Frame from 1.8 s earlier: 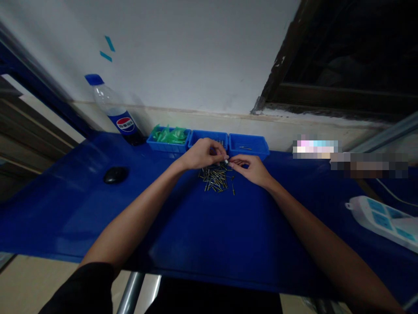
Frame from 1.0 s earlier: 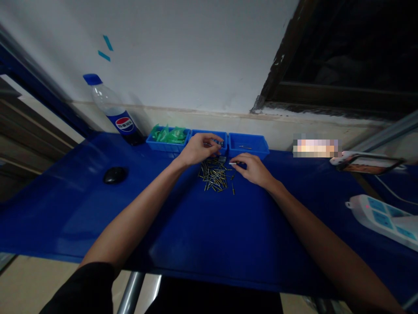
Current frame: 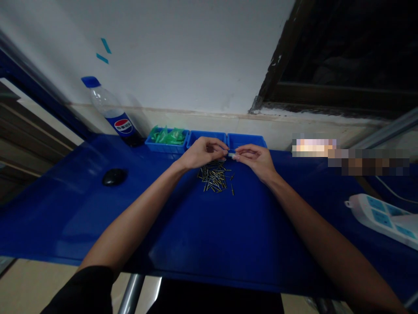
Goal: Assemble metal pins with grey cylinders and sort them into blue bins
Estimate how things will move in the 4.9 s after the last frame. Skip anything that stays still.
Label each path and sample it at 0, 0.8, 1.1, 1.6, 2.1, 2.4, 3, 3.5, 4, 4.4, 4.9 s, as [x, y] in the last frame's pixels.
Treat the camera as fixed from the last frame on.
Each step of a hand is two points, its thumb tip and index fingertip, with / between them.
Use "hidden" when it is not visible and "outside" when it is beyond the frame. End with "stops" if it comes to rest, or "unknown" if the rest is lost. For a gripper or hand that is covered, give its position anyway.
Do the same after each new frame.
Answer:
small grey cylinder: [231, 155] [223, 151] [214, 143] hidden hidden hidden hidden hidden hidden hidden hidden
small grey cylinder: hidden hidden hidden hidden [231, 160] [230, 159] [230, 160] [215, 142] hidden hidden hidden
left hand: [227, 154]/[229, 151] [222, 148]/[223, 148] [214, 141]/[215, 139] [220, 146]/[222, 145] [221, 148]/[223, 148] [220, 154]/[225, 154] [227, 159]/[228, 158] [215, 143]/[216, 141] [219, 146]/[221, 146] [218, 148]/[221, 148] [222, 152]/[226, 151]
right hand: [233, 157]/[235, 152] [232, 156]/[230, 155] [226, 165]/[219, 163] [230, 165]/[222, 162] [233, 166]/[229, 163] [231, 163]/[233, 157] [228, 164]/[237, 157] [224, 167]/[217, 164] [234, 165]/[230, 166] [233, 166]/[230, 166] [235, 151]/[234, 153]

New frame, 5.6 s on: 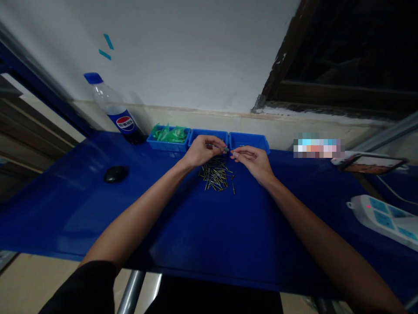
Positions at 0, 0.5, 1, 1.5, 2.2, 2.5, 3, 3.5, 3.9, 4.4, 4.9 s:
pile of metal pins: [215, 176] [215, 176] [211, 172] [217, 180] [233, 182] stops
small grey cylinder: [227, 151] [218, 145] hidden hidden hidden hidden hidden hidden hidden hidden hidden
thin metal pin: hidden hidden hidden hidden hidden hidden hidden hidden hidden [223, 162] [231, 165]
left hand: [224, 151]/[226, 148] [215, 147]/[219, 147] unknown
right hand: [233, 156]/[233, 153] [231, 160]/[228, 159] [218, 167]/[220, 156] [218, 170]/[217, 160] [234, 164]/[232, 160] [234, 166]/[234, 162] [248, 159]/[251, 144] [251, 160]/[249, 154] [251, 160]/[248, 155] [240, 164]/[237, 157] [233, 168]/[233, 164]

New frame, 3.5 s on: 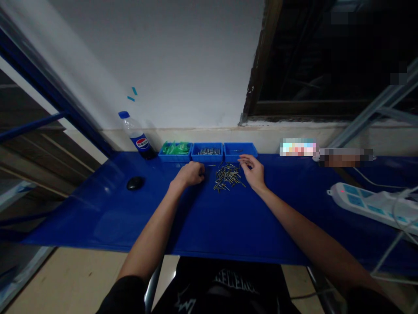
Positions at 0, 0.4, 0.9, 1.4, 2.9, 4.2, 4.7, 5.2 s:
thin metal pin: hidden hidden hidden hidden hidden hidden [220, 161] [227, 166]
left hand: [201, 177]/[203, 175] [197, 180]/[203, 178] [217, 168]/[219, 164] [222, 171]/[223, 165] [225, 169]/[223, 156] [219, 168]/[217, 172] [218, 166]/[222, 161] [225, 168]/[225, 162]
right hand: [242, 161]/[240, 157] [241, 162]/[239, 158] [233, 165]/[230, 161] [227, 169]/[227, 166] [230, 169]/[229, 166] [240, 161]/[239, 157] [237, 162]/[236, 159] [231, 167]/[231, 163]

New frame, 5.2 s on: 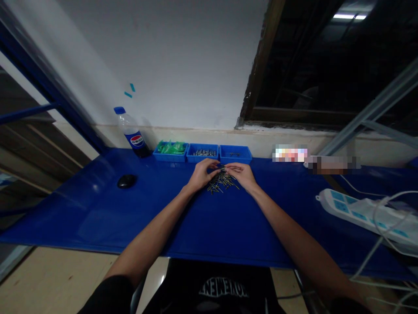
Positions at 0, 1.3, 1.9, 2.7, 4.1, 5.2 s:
right hand: [226, 169]/[226, 166] [232, 171]/[228, 169] [232, 170]/[228, 168] [231, 163]/[232, 159] [226, 168]/[226, 166] [227, 168]/[227, 164]

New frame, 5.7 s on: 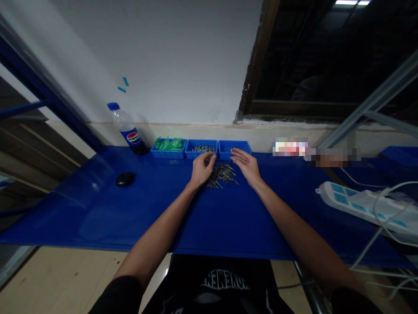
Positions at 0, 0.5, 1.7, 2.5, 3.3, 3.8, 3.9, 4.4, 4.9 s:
left hand: [216, 157]/[216, 156] [219, 152]/[223, 156] [204, 174]/[213, 172] [204, 170]/[209, 168] [221, 167]/[218, 165] [217, 170]/[217, 165] [216, 172]/[217, 168] [212, 171]/[214, 165] [216, 163]/[215, 160]
right hand: [231, 158]/[232, 151] [232, 158]/[232, 152] [234, 158]/[232, 154] [233, 158]/[232, 156] [226, 165]/[226, 163] [231, 158]/[232, 155] [233, 158]/[234, 152] [232, 158]/[232, 156] [231, 159]/[230, 158]

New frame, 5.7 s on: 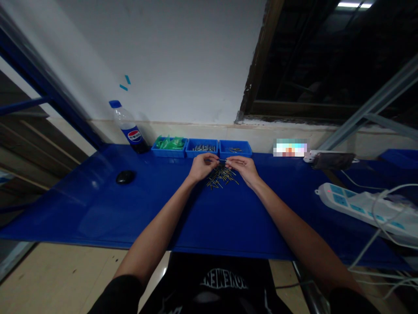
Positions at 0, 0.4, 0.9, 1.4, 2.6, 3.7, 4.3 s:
left hand: [219, 164]/[218, 161] [212, 171]/[216, 167] [211, 168]/[215, 166] [222, 168]/[220, 159] [213, 168]/[217, 163] [215, 171]/[216, 165] [213, 166]/[217, 163]
right hand: [228, 162]/[227, 159] [231, 159]/[232, 152] [232, 158]/[232, 154] [225, 166]/[224, 163] [230, 161]/[230, 156] [231, 159]/[232, 151] [231, 159]/[231, 155]

